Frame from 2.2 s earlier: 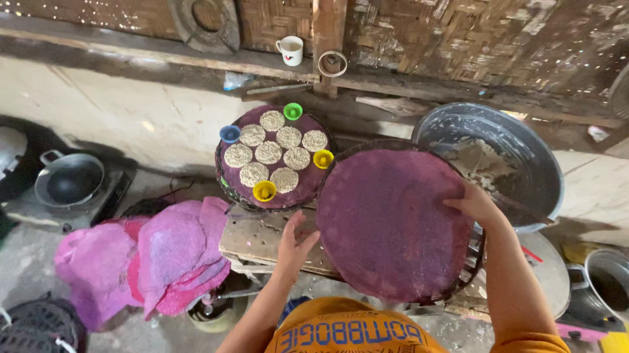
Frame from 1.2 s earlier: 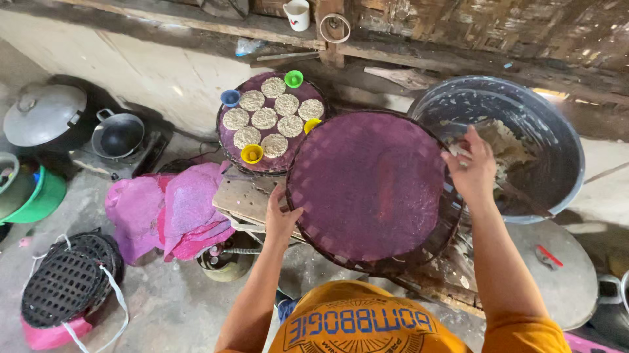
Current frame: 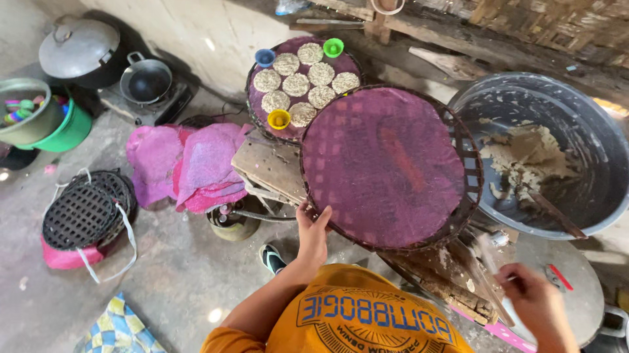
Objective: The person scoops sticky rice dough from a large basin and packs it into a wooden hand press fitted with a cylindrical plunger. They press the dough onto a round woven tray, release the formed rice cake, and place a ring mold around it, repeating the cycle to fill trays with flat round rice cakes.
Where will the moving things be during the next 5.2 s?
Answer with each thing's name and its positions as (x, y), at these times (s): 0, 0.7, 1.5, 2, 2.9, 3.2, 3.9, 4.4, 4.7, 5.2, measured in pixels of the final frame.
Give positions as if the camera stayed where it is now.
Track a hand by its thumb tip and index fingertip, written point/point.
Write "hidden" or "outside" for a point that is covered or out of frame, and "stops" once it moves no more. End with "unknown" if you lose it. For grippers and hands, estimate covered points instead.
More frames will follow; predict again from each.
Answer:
white ring mold: (487, 255) (371, 219) stops
wooden press base with metal cylinder: (482, 257) (482, 257) (490, 279) (416, 230) (388, 212) (384, 198) (384, 206) (395, 210) (439, 204) (463, 163)
wooden press plunger: (479, 277) (481, 279) (484, 281) (459, 221) (417, 201) (407, 187) (406, 207) (420, 215) (456, 197) (493, 154)
left hand: (327, 209)/(310, 199) (332, 209)/(307, 189) (294, 162)/(275, 137) (374, 98)/(454, 101) (316, 123)/(351, 112) (314, 106)/(346, 96) (319, 125)/(352, 127) (331, 127)/(365, 128) (330, 118)/(385, 112) (454, 189)/(451, 171)
right hand: (493, 278)/(495, 272) (418, 233)/(415, 222) (486, 315)/(515, 302) (503, 271)/(452, 259) (453, 216)/(443, 254) (446, 203)/(444, 238) (447, 234)/(448, 259) (464, 246)/(463, 262) (490, 253)/(478, 251) (482, 174)/(498, 157)

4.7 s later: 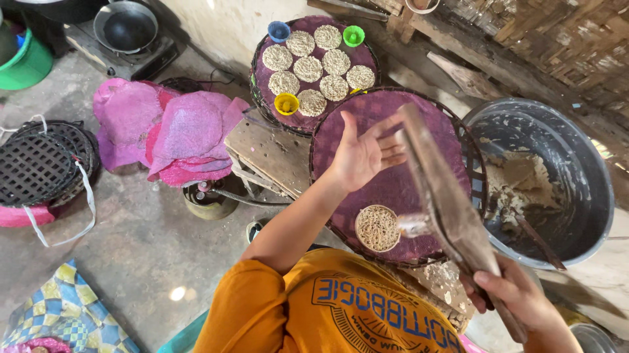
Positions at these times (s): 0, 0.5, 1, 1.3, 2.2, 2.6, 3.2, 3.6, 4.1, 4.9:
wooden press base with metal cylinder: (440, 221) (483, 189) (440, 197) (439, 207) (430, 206) (428, 209) (411, 216) (443, 204) (517, 226) (488, 194)
wooden press plunger: (458, 216) (513, 184) (596, 337) outside (476, 239) (477, 241) (468, 250) (466, 254) (498, 256) (477, 232)
long wooden spatula: (538, 242) (538, 242) (538, 242) (537, 238) (536, 224) (530, 211) (503, 217) (545, 225) outside outside
lump of sticky rice dough: hidden hidden hidden hidden hidden hidden (484, 189) (496, 190) (546, 224) (522, 190)
left hand: (347, 115)/(403, 118) (462, 210)/(461, 191) (411, 208)/(419, 185) (437, 226)/(455, 209) (427, 211)/(419, 196) (425, 219)/(420, 201) (412, 235)/(418, 210) (431, 224)/(438, 198) (505, 226)/(519, 195) (477, 183)/(476, 169)
right hand: (480, 275)/(466, 269) (496, 201)/(512, 187) outside unknown

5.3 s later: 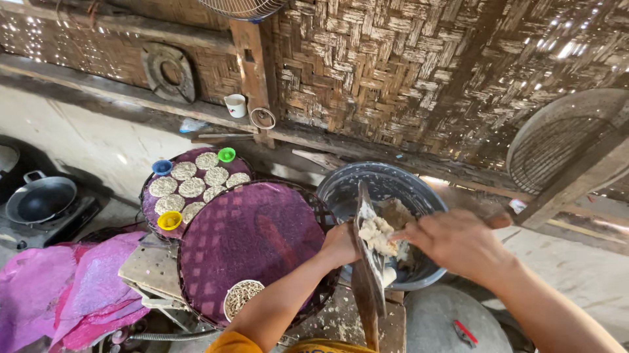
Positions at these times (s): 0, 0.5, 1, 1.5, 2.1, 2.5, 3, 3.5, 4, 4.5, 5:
wooden press base with metal cylinder: (369, 247) (366, 236) (356, 230) (362, 231) (358, 228) (364, 236) (356, 217) (371, 214) (369, 214) (259, 220) (70, 319)
wooden press plunger: (374, 286) (379, 285) (369, 281) (371, 282) (369, 281) (367, 283) (373, 266) (386, 257) (381, 267) (335, 264) (229, 343)
long wooden spatula: (437, 230) (452, 216) (470, 203) (458, 211) (464, 205) (442, 214) (445, 200) (430, 235) (427, 234) (433, 238) (432, 256)
lump of sticky rice dough: (377, 235) (370, 217) (360, 214) (364, 216) (360, 211) (366, 224) (356, 203) (370, 200) (374, 196) hidden hidden
left hand: (367, 241)/(363, 229) (368, 235)/(365, 223) (360, 221)/(360, 211) (365, 234)/(359, 217) (357, 230)/(350, 212) (364, 236)/(361, 219) (364, 217)/(359, 204) (369, 209)/(365, 196) (371, 212)/(365, 201) (267, 203)/(281, 202) outside/(106, 325)
right hand: (422, 240)/(418, 229) (448, 226)/(454, 212) (468, 207)/(477, 203) (444, 221)/(450, 204) (458, 209)/(468, 201) (422, 225)/(430, 217) (449, 211)/(450, 197) (423, 231)/(430, 227) (420, 229)/(427, 223) (418, 232)/(425, 235) (357, 254)/(350, 245)

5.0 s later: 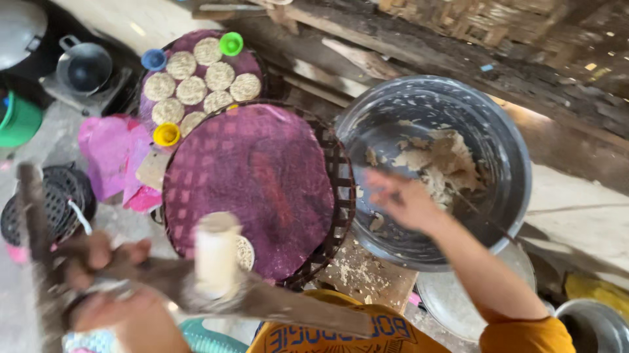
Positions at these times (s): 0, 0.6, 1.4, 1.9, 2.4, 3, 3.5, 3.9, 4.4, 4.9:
white ring mold: (234, 255) (234, 255) (234, 255) (234, 255) (234, 255) (234, 255) (234, 255) (271, 245) (248, 206) (241, 209)
wooden press base with metal cylinder: (44, 275) (170, 300) (261, 213) (245, 219) (293, 229) (285, 245) (206, 239) (123, 282) (124, 279) (161, 233)
wooden press plunger: (216, 289) (379, 213) (256, 233) (350, 192) (319, 215) (313, 231) (211, 226) (81, 301) (95, 297) (191, 211)
left hand: (97, 301)/(83, 279) (164, 329)/(200, 282) (264, 237)/(258, 216) (243, 239)/(247, 175) (188, 143)/(226, 120) (169, 158)/(208, 135) (218, 238)/(213, 200) (121, 283)/(125, 243) (125, 280)/(126, 246) (191, 241)/(173, 218)
right hand: (379, 204)/(374, 187) (391, 237)/(354, 198) (266, 286)/(240, 253) (365, 283)/(352, 223) (374, 250)/(380, 233) (376, 269)/(364, 250) (285, 228)/(284, 206) (299, 224)/(308, 221) (267, 187)/(275, 184) (258, 230)/(253, 210)

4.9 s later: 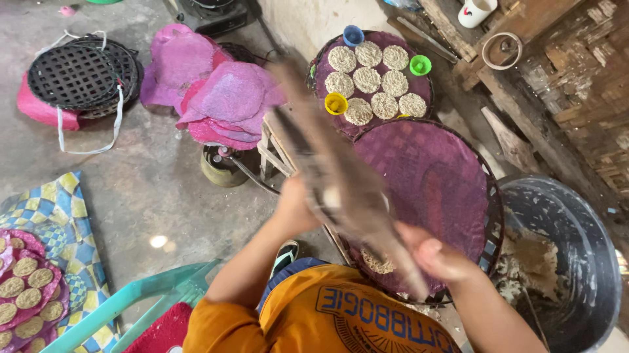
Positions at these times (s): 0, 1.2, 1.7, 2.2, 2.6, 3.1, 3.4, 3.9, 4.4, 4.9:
white ring mold: (369, 205) (369, 205) (369, 205) (369, 205) (369, 205) (367, 209) (385, 183) (376, 169) stops
wooden press base with metal cylinder: (319, 191) (390, 188) (404, 201) (398, 197) (388, 166) (278, 190) (291, 194) (277, 164) (392, 157) (404, 161)
wooden press plunger: (349, 186) (417, 176) (426, 199) (416, 197) (409, 165) (254, 178) (269, 180) (293, 169) (420, 150) (421, 154)
left hand: (344, 214)/(341, 186) (332, 79)/(373, 60) (353, 95)/(386, 93) (341, 93)/(377, 94) (395, 189)/(397, 156) (296, 188)/(291, 157) (303, 188)/(297, 155) (317, 191)/(306, 154) (363, 108)/(397, 74) (342, 57)/(389, 50)
right hand: (414, 239)/(386, 214) (440, 203)/(417, 216) (450, 227)/(438, 243) (436, 230)/(430, 235) (436, 207)/(420, 190) (387, 203)/(393, 204) (403, 179)/(408, 179) (391, 160)/(399, 162) (442, 182)/(407, 198) (447, 169)/(432, 198)

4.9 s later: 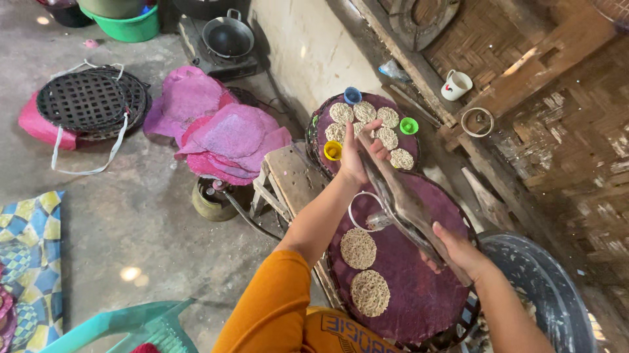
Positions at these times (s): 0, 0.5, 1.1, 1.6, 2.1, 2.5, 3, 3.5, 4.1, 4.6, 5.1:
wooden press base with metal cylinder: (393, 208) (385, 196) (399, 200) (420, 201) (526, 291) (495, 332) (478, 267) (410, 280) (381, 290) (388, 289) (470, 297)
wooden press plunger: (409, 203) (394, 189) (412, 193) (436, 200) (585, 311) outside (580, 348) (476, 342) (452, 337) (446, 345) (460, 345)
long wooden spatula: hidden hidden hidden hidden outside outside outside (497, 351) (484, 336) (500, 335) outside
left hand: (344, 112)/(384, 111) (337, 90)/(376, 96) (392, 142)/(399, 160) (388, 197)/(387, 181) (488, 296)/(491, 283) (464, 323)/(466, 311) (496, 285)/(521, 283) (422, 310)/(434, 295) (403, 319)/(411, 302) (405, 296)/(415, 290) (473, 316)/(483, 287)
right hand: (432, 220)/(417, 246) (409, 209)/(401, 226) (429, 218)/(412, 241) (446, 231)/(421, 246) (570, 294)/(602, 290) outside outside/(540, 340) (512, 346)/(517, 336) (476, 324)/(481, 319) (493, 317)/(483, 313) outside

